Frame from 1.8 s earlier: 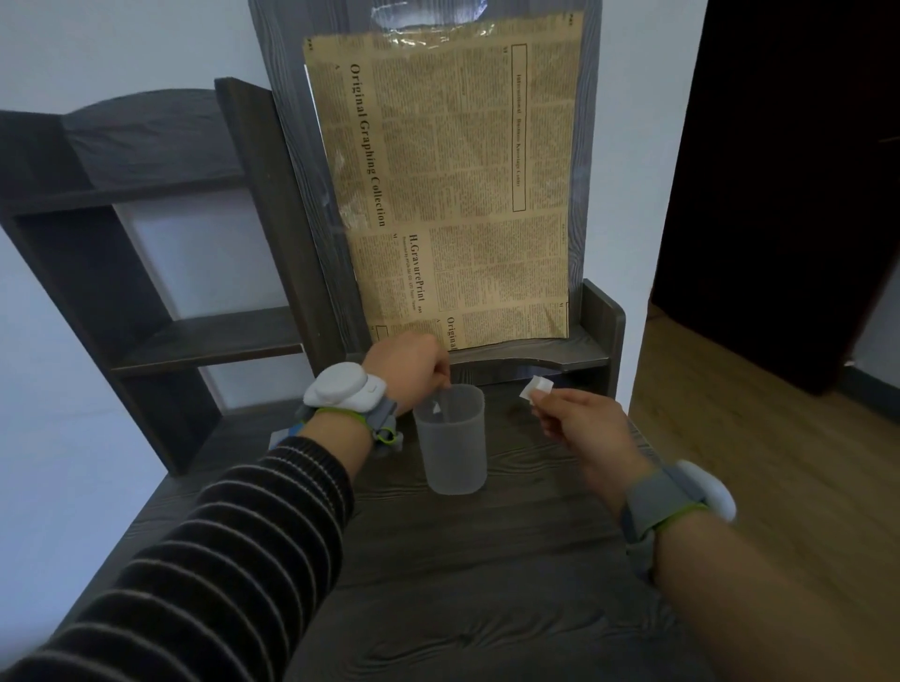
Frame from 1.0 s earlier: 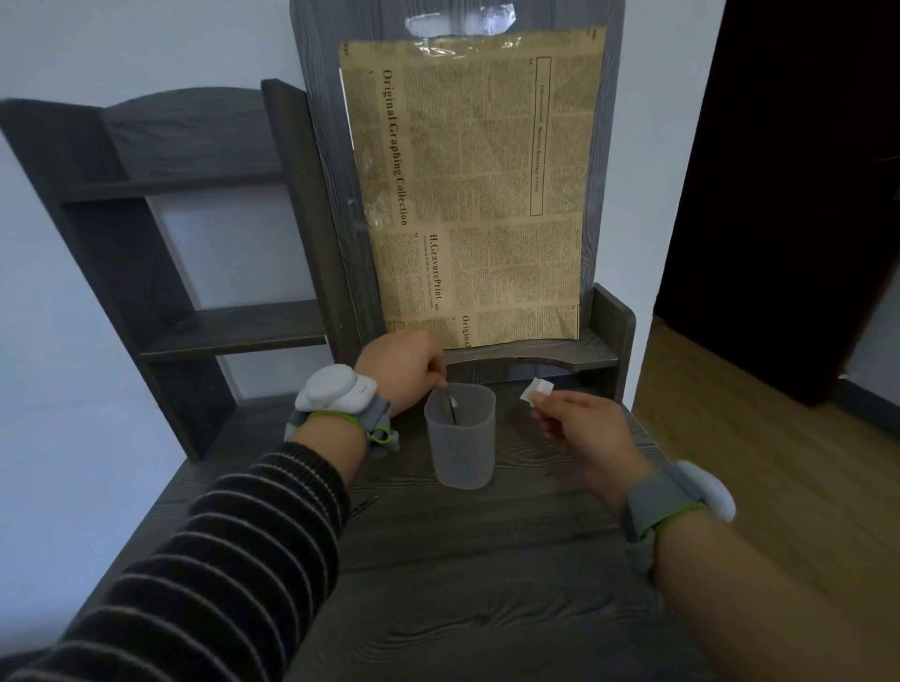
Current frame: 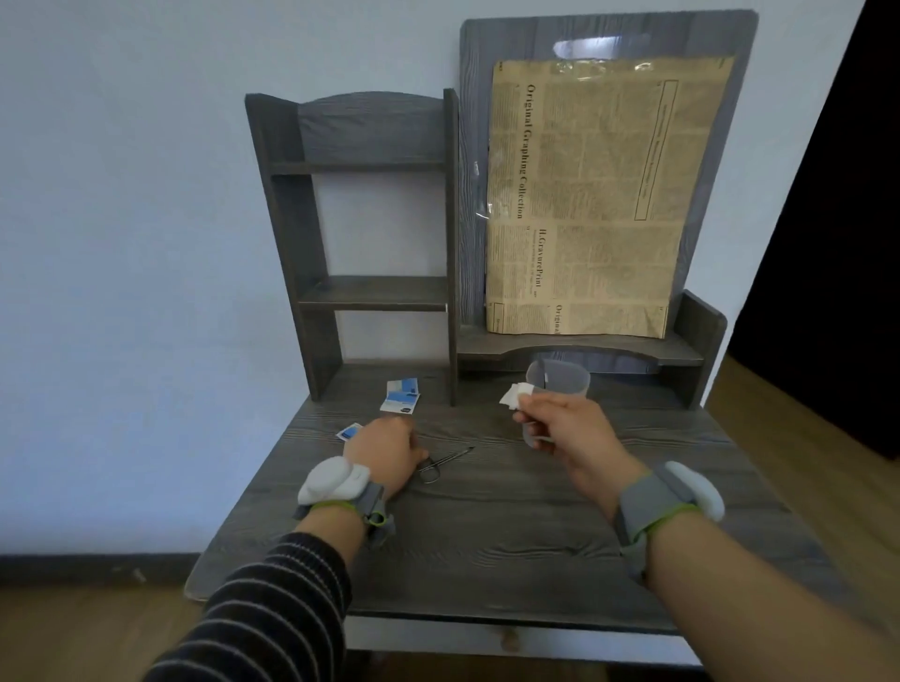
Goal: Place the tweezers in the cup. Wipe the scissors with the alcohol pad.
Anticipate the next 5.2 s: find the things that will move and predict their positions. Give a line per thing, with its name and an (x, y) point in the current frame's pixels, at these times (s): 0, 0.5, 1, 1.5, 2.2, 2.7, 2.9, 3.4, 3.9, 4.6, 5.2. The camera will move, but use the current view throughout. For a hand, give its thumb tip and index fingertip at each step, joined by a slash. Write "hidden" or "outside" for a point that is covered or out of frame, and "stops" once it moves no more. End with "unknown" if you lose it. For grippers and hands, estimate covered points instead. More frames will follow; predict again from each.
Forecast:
white alcohol pad: (516, 397) (503, 407) (501, 408) (498, 394) (503, 390) (498, 388) (503, 392) (515, 376) (518, 367) (533, 363) (520, 373)
small metal scissors: (442, 463) (441, 468) (453, 416) (475, 409) (487, 402) (489, 408) (497, 414) (507, 401) (507, 397) (501, 404) (491, 396)
left hand: (428, 448)/(411, 445) (425, 449)/(409, 446) (420, 411)/(433, 412) (441, 407)/(454, 405) (453, 401)/(466, 399) (456, 404)/(470, 403) (465, 404)/(478, 402) (479, 400)/(485, 405) (478, 394)/(484, 399) (467, 404)/(473, 412) (460, 397)/(467, 404)
right hand: (518, 398)/(513, 402) (506, 407)/(504, 408) (500, 420)/(503, 414) (495, 406)/(500, 399) (502, 403)/(502, 398) (496, 401)/(494, 398) (493, 401)/(498, 401) (507, 380)/(513, 381) (510, 369)/(516, 372) (525, 366)/(531, 371) (522, 383)/(513, 379)

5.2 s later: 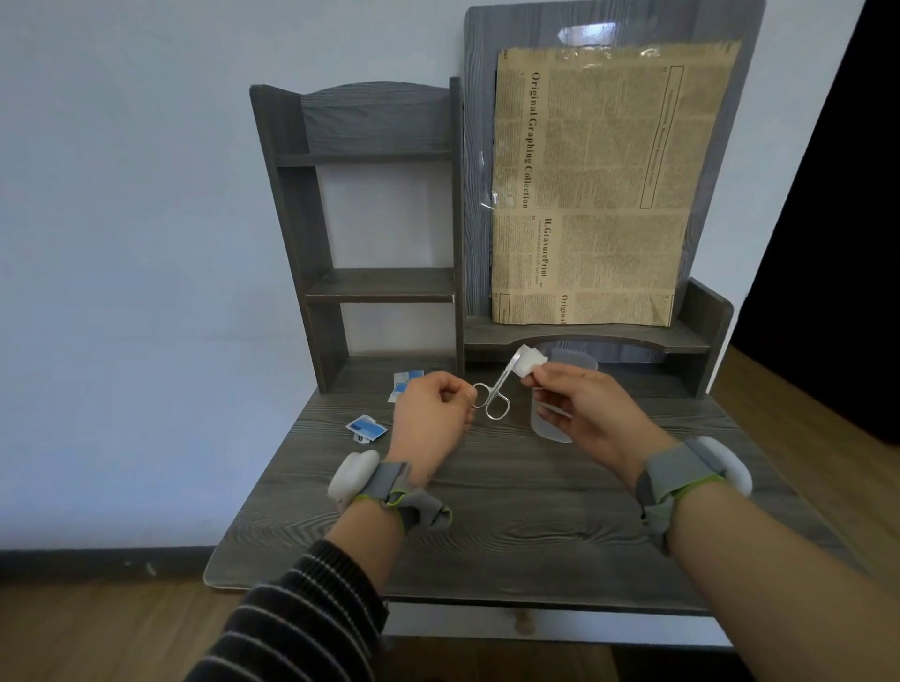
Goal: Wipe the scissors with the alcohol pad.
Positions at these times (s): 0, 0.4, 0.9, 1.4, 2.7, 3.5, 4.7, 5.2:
white alcohol pad: (529, 361) (529, 368) (534, 372) (534, 376) (508, 398) (522, 384) (530, 353) (509, 384)
small metal scissors: (499, 385) (506, 392) (504, 396) (509, 398) (494, 371) (523, 409) (519, 402) (519, 396)
left hand: (470, 386)/(477, 393) (478, 386)/(485, 394) (476, 389)/(482, 396) (480, 390)/(487, 398) (466, 379)/(473, 384) (497, 406)/(504, 414) (492, 401)/(500, 410) (494, 398)/(496, 403)
right hand: (531, 371)/(522, 368) (529, 375)/(518, 371) (521, 373)/(511, 369) (508, 377)/(511, 377) (486, 402)/(491, 404) (501, 383)/(504, 387) (524, 356)/(534, 362) (505, 390)/(510, 393)

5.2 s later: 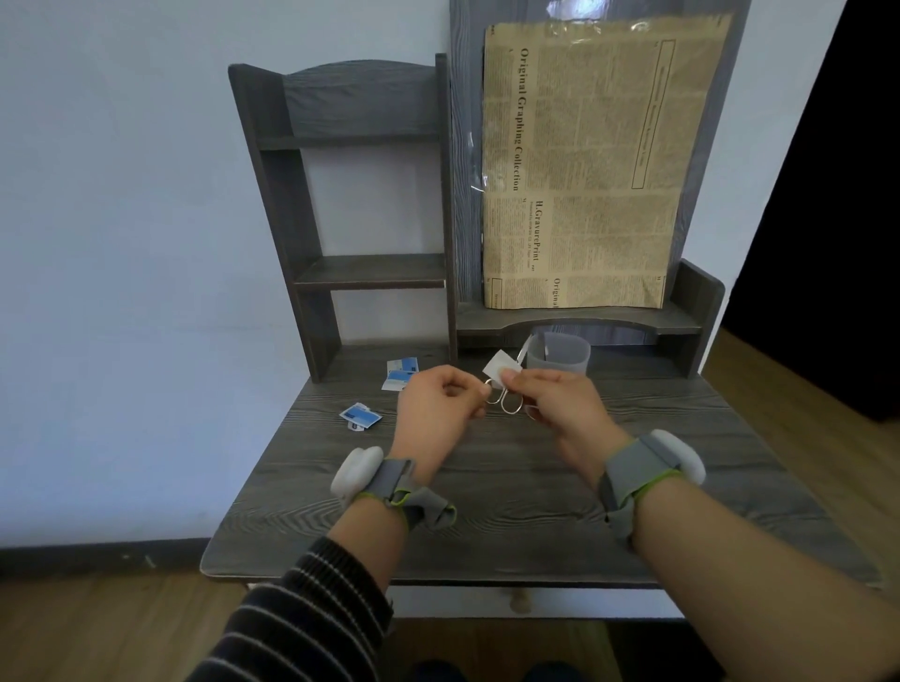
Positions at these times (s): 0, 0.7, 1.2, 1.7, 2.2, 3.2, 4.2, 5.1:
white alcohol pad: (502, 368) (511, 349) (492, 387) (520, 377) (507, 364) (539, 360) (514, 373) (523, 358)
small metal scissors: (512, 380) (501, 388) (487, 373) (491, 377) (505, 387) (503, 394) (487, 379) (494, 374)
left hand: (488, 383)/(489, 387) (478, 392)/(481, 396) (461, 384)/(463, 387) (452, 385)/(457, 389) (470, 390)/(474, 394) (463, 400)/(465, 407) (449, 381)/(449, 389) (492, 420)/(484, 416)
right hand: (498, 374)/(503, 377) (509, 354)/(510, 359) (488, 390)/(494, 400) (516, 380)/(520, 385) (503, 367)/(504, 372) (535, 365)/(543, 370) (511, 380)/(511, 390) (511, 364)/(513, 374)

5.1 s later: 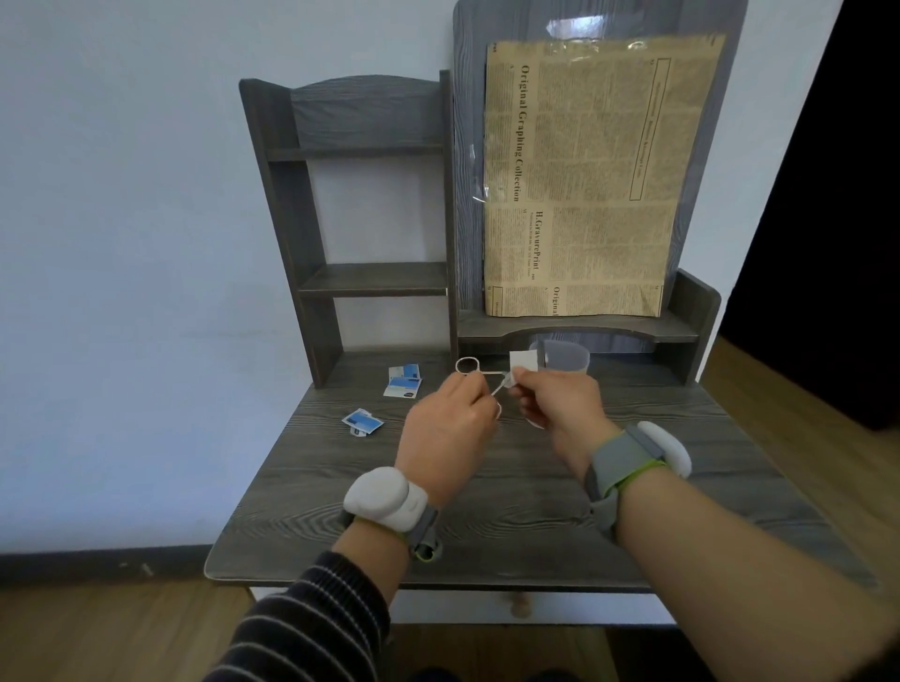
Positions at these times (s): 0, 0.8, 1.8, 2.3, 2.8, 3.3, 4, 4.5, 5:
white alcohol pad: (523, 364) (521, 373) (513, 373) (520, 373) (510, 379) (524, 374) (529, 380) (529, 382) (520, 385)
small metal scissors: (495, 380) (513, 405) (511, 403) (514, 399) (512, 404) (518, 408) (512, 408) stops
left hand: (493, 426)/(485, 421) (481, 396)/(491, 403) (484, 400)/(492, 405) (482, 397)/(492, 404) (482, 398)/(491, 406) (485, 401)/(494, 405) (479, 402)/(488, 411) (473, 400)/(479, 407) (479, 404)/(486, 409)
right hand: (511, 370)/(513, 380) (511, 380)/(518, 384) (513, 381)/(510, 388) (521, 378)/(518, 377) (516, 381)/(513, 384) (516, 381)/(516, 385) (534, 383)/(527, 384) (528, 398)/(524, 398) (526, 387)/(515, 389)

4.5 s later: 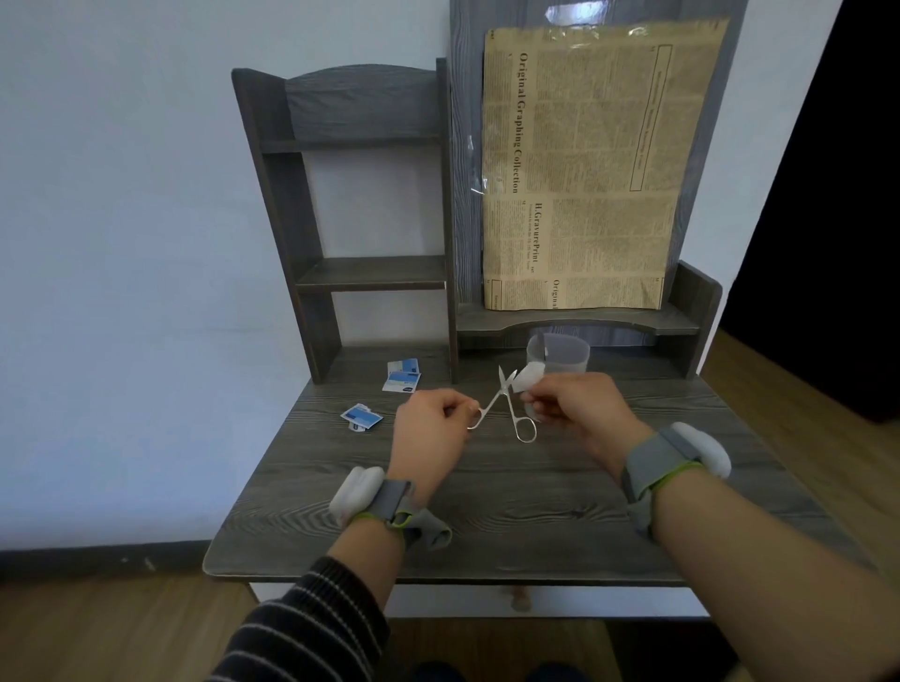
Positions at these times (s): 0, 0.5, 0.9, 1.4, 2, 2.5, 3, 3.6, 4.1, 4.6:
white alcohol pad: (529, 375) (519, 379) (522, 379) (517, 385) (499, 382) (502, 378) (530, 356) (505, 373) (502, 372) (522, 370)
small metal scissors: (505, 402) (508, 406) (495, 402) (504, 402) (513, 397) (514, 399) (515, 404) (511, 400) (502, 389) (490, 381)
right hand: (528, 392)/(524, 392) (526, 381)/(514, 383) (531, 384)/(523, 389) (526, 394)/(525, 392) (513, 383)/(510, 384) (506, 374)/(510, 377) (532, 351)/(545, 355) (507, 375)/(516, 380) (504, 373)/(515, 377) (518, 369)/(531, 375)

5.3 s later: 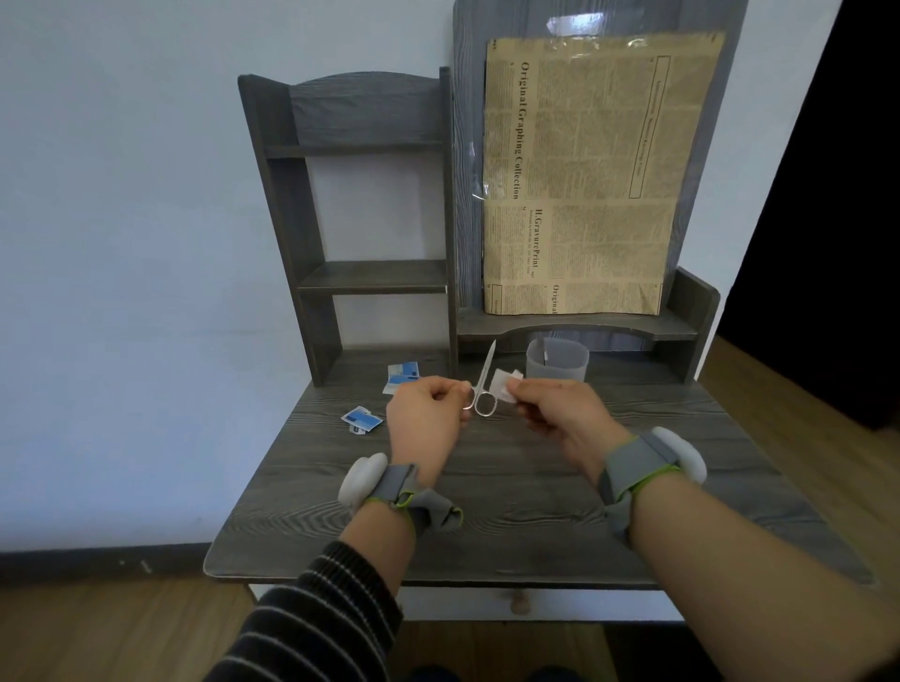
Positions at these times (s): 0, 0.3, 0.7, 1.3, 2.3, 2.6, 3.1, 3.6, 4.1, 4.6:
white alcohol pad: (506, 385) (500, 370) (498, 366) (506, 373) (507, 370) (516, 362) (520, 362) (536, 354) (529, 359) (519, 372)
small metal scissors: (481, 384) (490, 389) (497, 392) (506, 397) (509, 380) (509, 379) (513, 383) (501, 377) (511, 384) (511, 389)
left hand: (463, 379)/(470, 387) (471, 386)/(479, 395) (479, 387)/(487, 394) (488, 384)/(496, 394) (482, 375)/(491, 389) (481, 375)/(492, 389) (485, 380)/(497, 392) (480, 399)/(487, 407) (484, 386)/(512, 412) (493, 384)/(502, 396)
right hand: (502, 383)/(508, 386) (513, 366)/(507, 374) (504, 376)/(501, 377) (501, 375)/(511, 379) (497, 375)/(506, 381) (511, 364)/(518, 372) (515, 369)/(521, 376) (535, 361)/(539, 366) (520, 363)/(531, 371) (507, 378)/(515, 382)

